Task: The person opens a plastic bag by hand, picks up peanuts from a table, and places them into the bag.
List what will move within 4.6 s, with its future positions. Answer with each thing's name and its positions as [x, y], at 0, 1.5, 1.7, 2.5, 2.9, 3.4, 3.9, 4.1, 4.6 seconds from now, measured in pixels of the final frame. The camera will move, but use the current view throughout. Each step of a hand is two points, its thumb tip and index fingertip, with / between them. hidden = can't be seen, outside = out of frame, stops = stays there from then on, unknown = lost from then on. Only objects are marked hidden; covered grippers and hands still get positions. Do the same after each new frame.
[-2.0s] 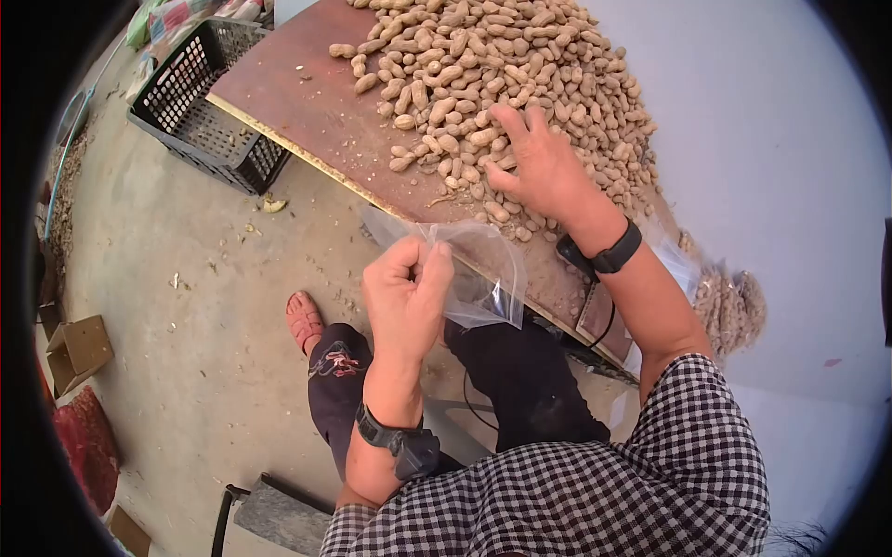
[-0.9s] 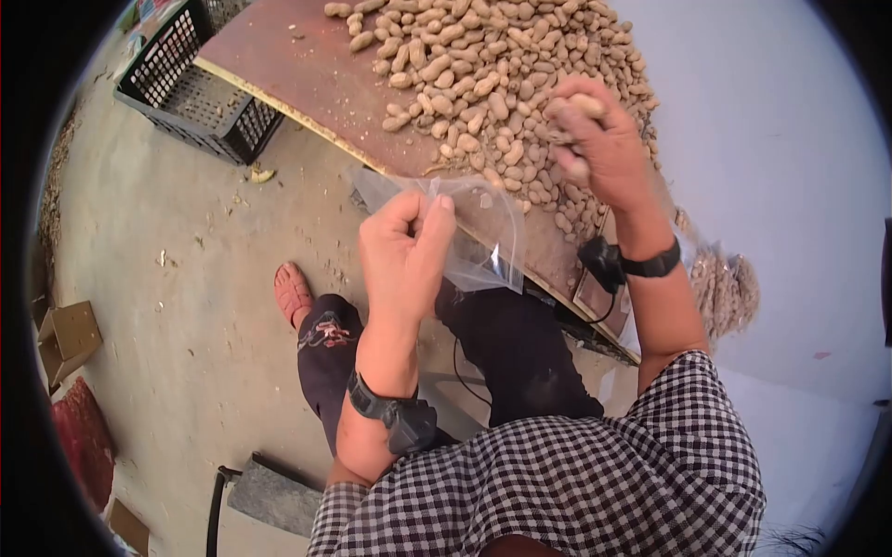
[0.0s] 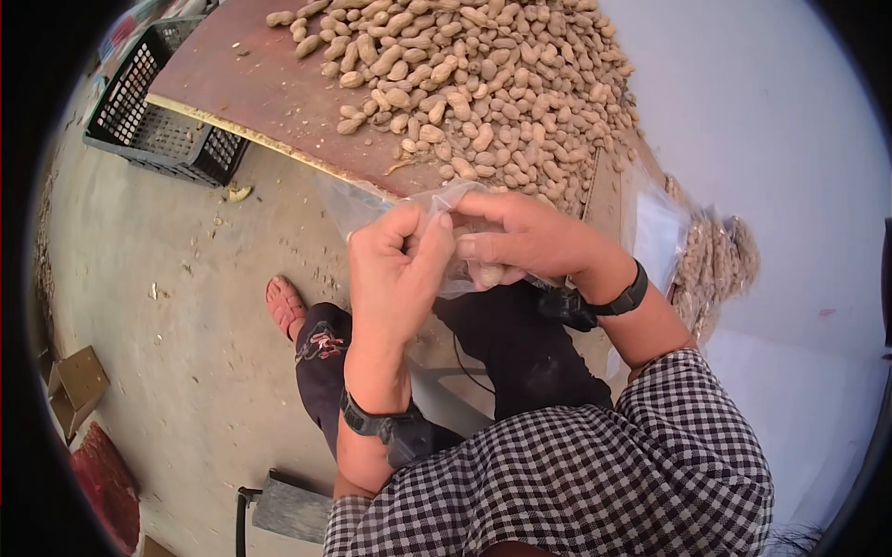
clear plastic zip bag: [449, 234] [446, 244] [446, 241] [438, 238] [437, 239] [436, 234] [434, 233] [435, 236] [428, 236]
small bunch of peanuts: hidden [507, 142] [522, 188] hidden hidden hidden hidden hidden hidden
small bunch of peanuts: hidden hidden hidden [482, 148] [520, 149] hidden hidden hidden hidden
small bunch of peanuts: hidden hidden hidden hidden hidden hidden [469, 132] [476, 134] [437, 251]
left hand: [442, 220]/[435, 248] [426, 215]/[407, 252] [423, 212]/[407, 247] [416, 209]/[399, 246] [414, 209]/[398, 247] stops
right hand: [461, 248]/[435, 230] [507, 147]/[500, 134] [503, 208]/[495, 190] [483, 164]/[477, 139] [506, 172]/[504, 151] [494, 211]/[482, 176] [476, 135]/[464, 125] [478, 139]/[470, 128] [477, 229]/[473, 205]

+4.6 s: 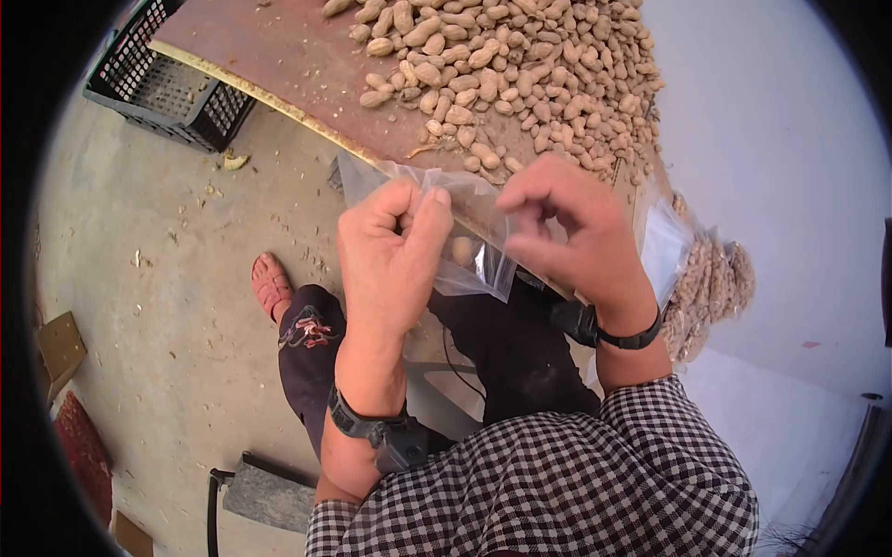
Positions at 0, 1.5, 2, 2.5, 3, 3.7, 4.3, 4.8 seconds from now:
small bunch of peanuts: hidden hidden [466, 140] [517, 154] hidden hidden hidden hidden
left hand: [439, 194]/[415, 236] [438, 194]/[433, 232] [437, 200]/[410, 238] [434, 198]/[410, 238] [427, 194]/[412, 233] [418, 188]/[402, 235] [418, 189]/[408, 232] [424, 192]/[409, 236]
right hand: [512, 231]/[511, 205] [499, 225]/[497, 195] [472, 160]/[467, 122] [504, 174]/[504, 147] [532, 200]/[527, 167] [524, 158]/[525, 144] [553, 182]/[559, 162] [532, 191]/[546, 159]

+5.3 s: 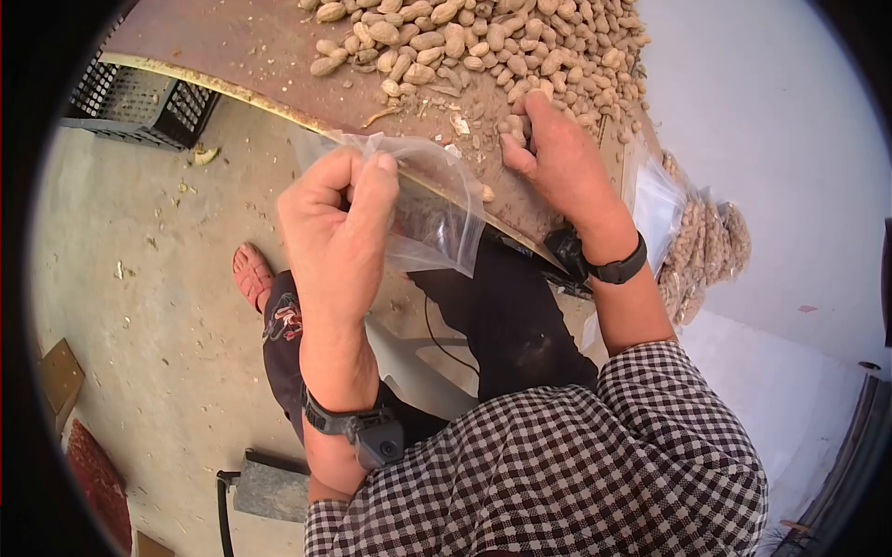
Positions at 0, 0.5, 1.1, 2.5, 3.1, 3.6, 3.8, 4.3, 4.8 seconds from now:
clear plastic zip bag: [415, 202] [419, 203] [398, 207] [402, 167] [400, 202] stops
handful of peanuts: [514, 128] [529, 129] [423, 209] hidden hidden hidden hidden hidden hidden
peanut in shell: [484, 192] [484, 192] hidden [417, 222] hidden hidden hidden hidden hidden
left hand: [387, 158]/[374, 207] [393, 160]/[379, 205] [390, 158]/[392, 195] [388, 153]/[379, 205] [372, 157]/[356, 210] [378, 155]/[359, 207] [380, 155]/[361, 207] [376, 156]/[371, 203] [378, 155]/[358, 208]
right hand: [507, 141]/[528, 117] [522, 131]/[526, 120] [415, 226]/[419, 191] [407, 247]/[401, 214] [489, 123]/[492, 92] [498, 122]/[500, 98] [509, 112]/[511, 85] [505, 96]/[509, 65] [503, 95]/[509, 53]

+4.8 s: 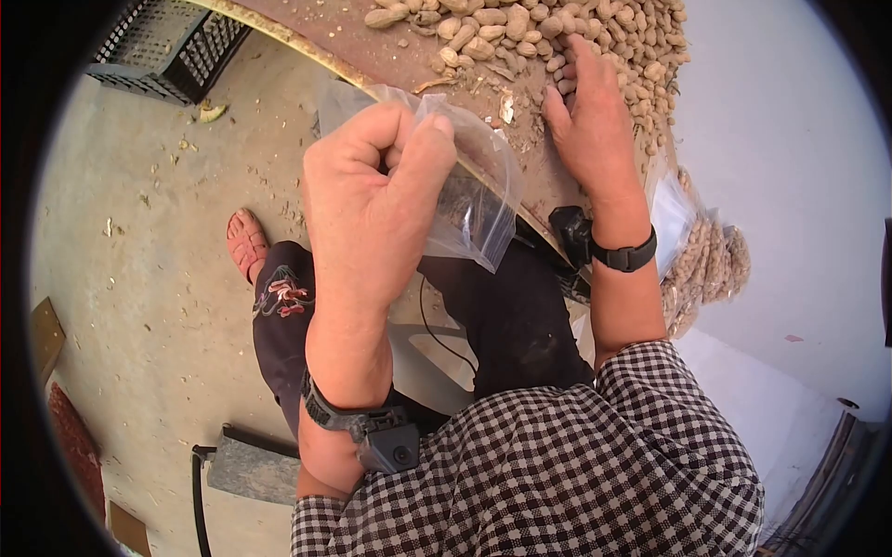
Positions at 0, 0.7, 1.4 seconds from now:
left hand: [439, 124]/[407, 180] [448, 121]/[414, 175] [460, 119]/[431, 169]

